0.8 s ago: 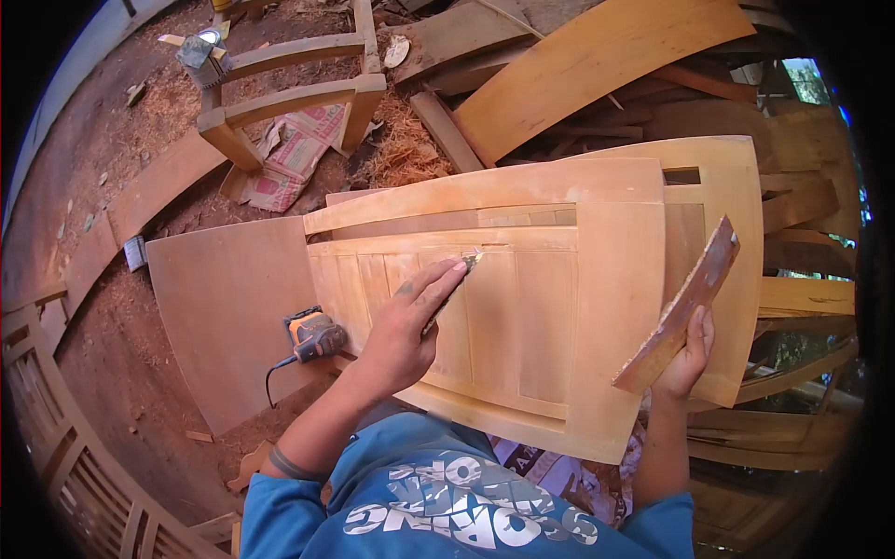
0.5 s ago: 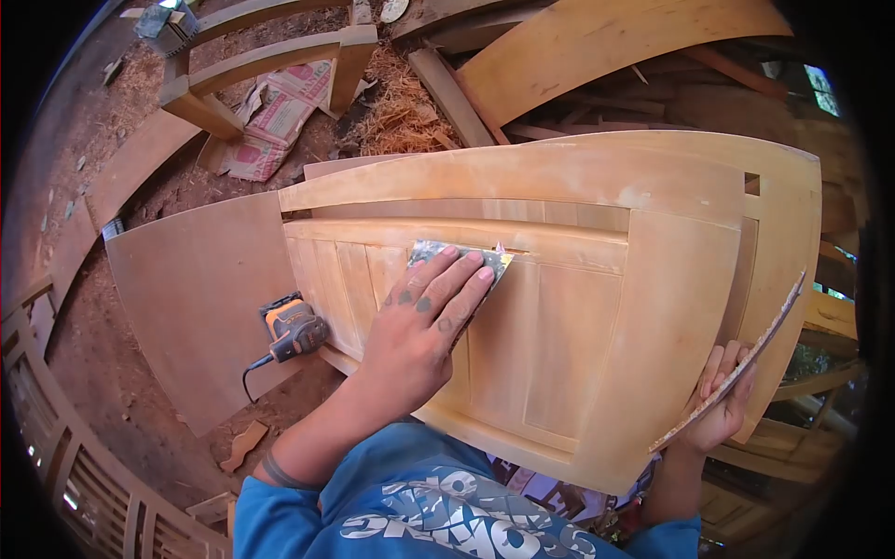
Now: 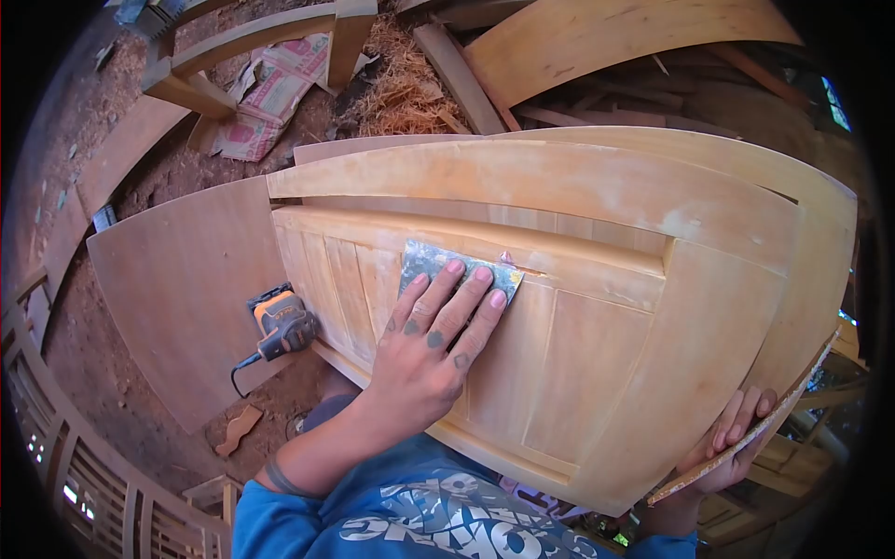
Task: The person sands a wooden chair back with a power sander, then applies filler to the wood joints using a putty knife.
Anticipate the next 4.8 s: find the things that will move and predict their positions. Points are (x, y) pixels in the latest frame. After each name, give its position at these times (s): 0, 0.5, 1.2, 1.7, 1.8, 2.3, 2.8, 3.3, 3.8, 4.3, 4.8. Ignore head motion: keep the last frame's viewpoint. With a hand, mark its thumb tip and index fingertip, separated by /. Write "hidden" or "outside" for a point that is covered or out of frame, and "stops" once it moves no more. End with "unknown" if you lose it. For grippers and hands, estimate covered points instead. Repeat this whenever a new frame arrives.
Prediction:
metal putty knife blade: (456, 282) (457, 278) (463, 288) (514, 318) (484, 297) (479, 308) (546, 318) outside outside outside outside
thin wooden filler palette board: (758, 429) (759, 428) (759, 429) (762, 428) (761, 428) (761, 428) (762, 425) (747, 443) (722, 553) outside (667, 552)
left hand: (445, 339)/(500, 296) (436, 324)/(504, 273) (421, 353)/(491, 284) (459, 381)/(536, 301) (431, 355)/(505, 273) (467, 361)/(519, 318) (510, 364)/(567, 284) unknown
right hand: (769, 420)/(760, 409) (772, 418)/(761, 410) (770, 419)/(761, 407) (769, 420)/(762, 407) (767, 420)/(761, 408) (767, 421)/(762, 407) (777, 418)/(763, 407) (766, 451)/(766, 402) outside/(714, 541) outside outside/(665, 540)

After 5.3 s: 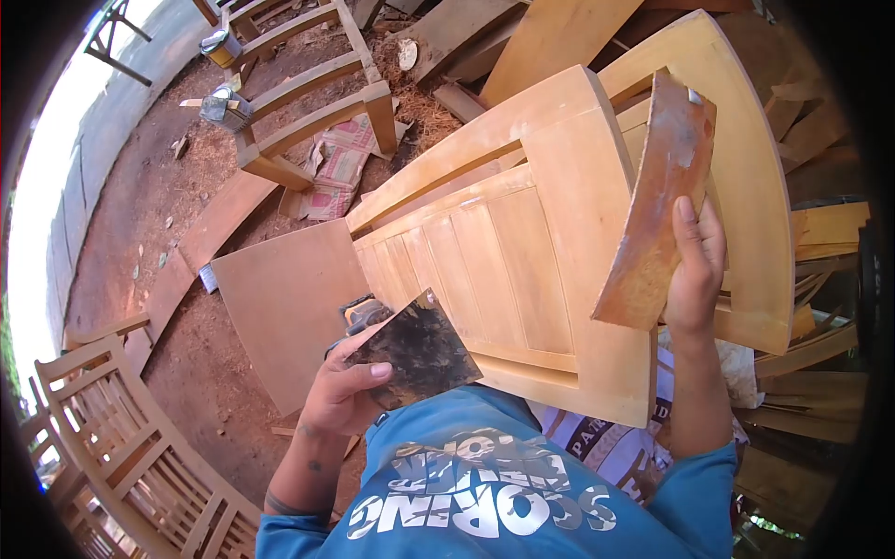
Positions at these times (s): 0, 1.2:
metal putty knife blade: (417, 352) (436, 200)
thin wooden filler palette board: (660, 203) (652, 255)
left hand: (391, 373)/(416, 325) (433, 233)/(457, 204)
right hand: (686, 199)/(662, 179) (681, 209)/(666, 201)

